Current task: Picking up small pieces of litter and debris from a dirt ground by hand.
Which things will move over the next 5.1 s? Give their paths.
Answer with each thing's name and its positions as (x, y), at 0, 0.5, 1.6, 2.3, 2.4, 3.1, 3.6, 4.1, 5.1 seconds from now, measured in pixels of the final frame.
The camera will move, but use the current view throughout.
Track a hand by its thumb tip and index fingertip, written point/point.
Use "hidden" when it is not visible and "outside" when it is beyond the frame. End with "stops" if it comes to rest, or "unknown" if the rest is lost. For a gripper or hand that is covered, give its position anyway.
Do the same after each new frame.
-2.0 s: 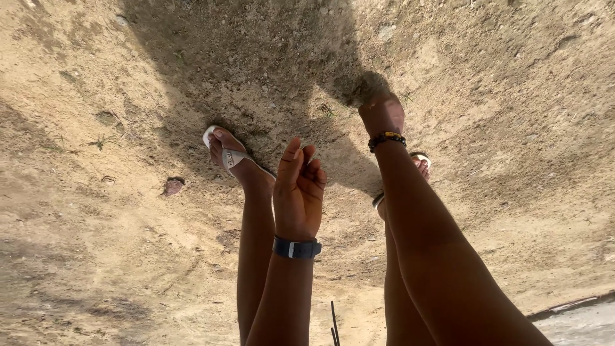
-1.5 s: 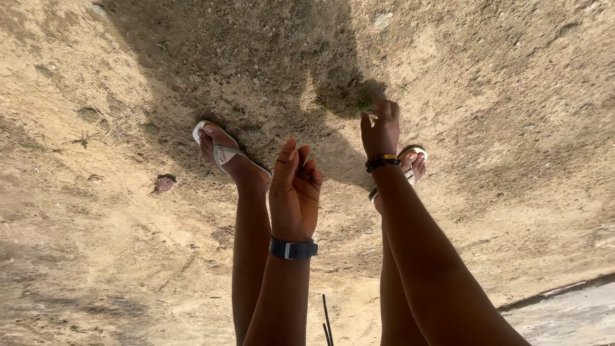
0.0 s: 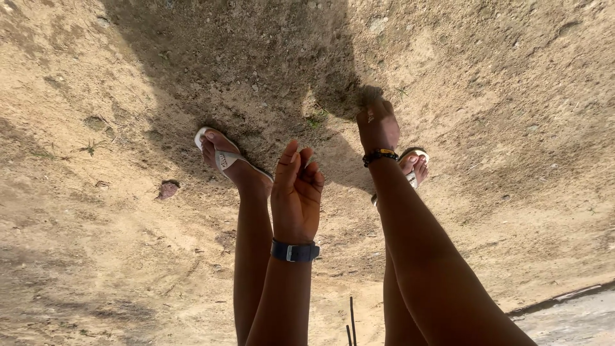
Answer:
left hand: (292, 161)/(293, 144) (288, 160)/(290, 143) (304, 159)/(306, 141) (306, 159)/(309, 141) (311, 160)/(312, 141) (402, 189)/(402, 176) (410, 194)/(407, 179) (451, 273)/(444, 250) outside
right hand: (365, 108)/(366, 109) (346, 121)/(349, 120) (369, 130)/(376, 127) (404, 107)/(405, 110) (398, 110)/(401, 107) (472, 127)/(465, 129) (442, 138)/(439, 142) (456, 215)/(451, 210) outside

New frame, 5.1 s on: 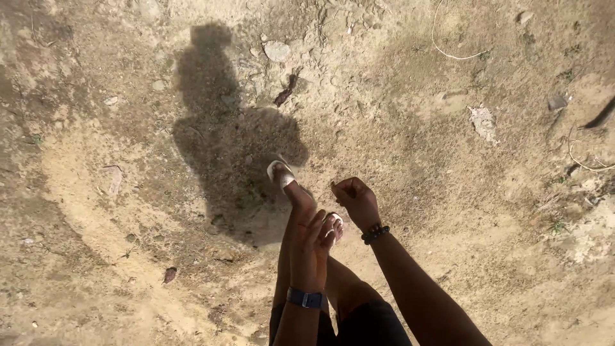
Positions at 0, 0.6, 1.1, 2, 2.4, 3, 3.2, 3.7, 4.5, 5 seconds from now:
left hand: (317, 224)/(315, 209) (266, 129)/(265, 125) (282, 117)/(278, 113) (254, 110)/(252, 105) (252, 109)/(250, 106) (247, 108)/(245, 105) (247, 109)/(245, 105) (245, 106)/(243, 102) (317, 116)/(309, 111) (376, 141)/(368, 131)
right hand: (334, 191)/(336, 191) (321, 103)/(318, 95) (287, 80)/(292, 81) (293, 86)/(295, 78) (295, 83)/(299, 79) (293, 84)/(296, 81) (296, 85)/(296, 81) (263, 91)/(268, 94) (369, 31)/(378, 36) (406, 108)/(411, 112)

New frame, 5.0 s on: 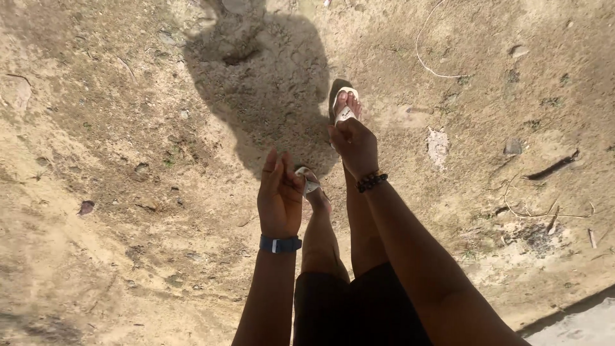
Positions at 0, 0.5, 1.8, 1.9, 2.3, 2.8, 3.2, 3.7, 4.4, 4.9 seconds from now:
long white cord: (419, 38) (419, 38) (419, 38) (419, 38) (419, 38) (419, 38) (419, 38) (419, 38) (459, 53) (451, 40)
left hand: (276, 167)/(274, 152) (366, 197)/(359, 177) (452, 136)/(444, 129) (452, 136)/(443, 130) (447, 124)/(433, 125) (441, 121)/(430, 119) (440, 120)/(430, 117) (451, 114)/(440, 110) (453, 111)/(442, 107) (455, 108)/(444, 104)
right hand: (331, 132)/(336, 138) (408, 163)/(410, 149) (466, 107)/(464, 107) (464, 105)/(462, 107) (444, 106)/(456, 115) (445, 110)/(449, 112) (457, 93)/(452, 93) (465, 82)/(471, 79) (482, 87)/(485, 85) (478, 45)/(477, 45)

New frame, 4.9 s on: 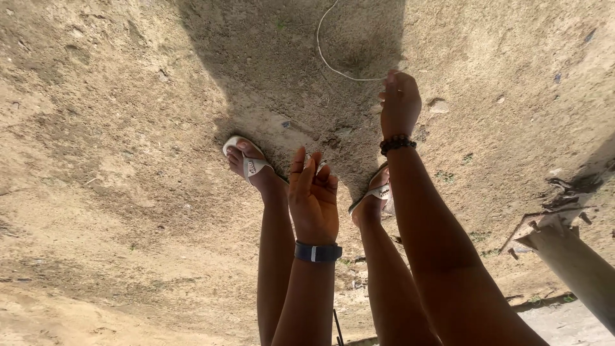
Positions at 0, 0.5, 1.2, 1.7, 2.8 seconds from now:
long white cord: (320, 50) outside stops
left hand: (306, 165)/(301, 148) (292, 155)/(289, 137) (271, 140)/(270, 121) (257, 133)/(257, 116) (246, 128)/(241, 102)
right hand: (390, 77)/(389, 76) (316, 107)/(312, 100) (344, 64)/(349, 63) (285, 31)/(290, 9) (312, 87)/(311, 46)

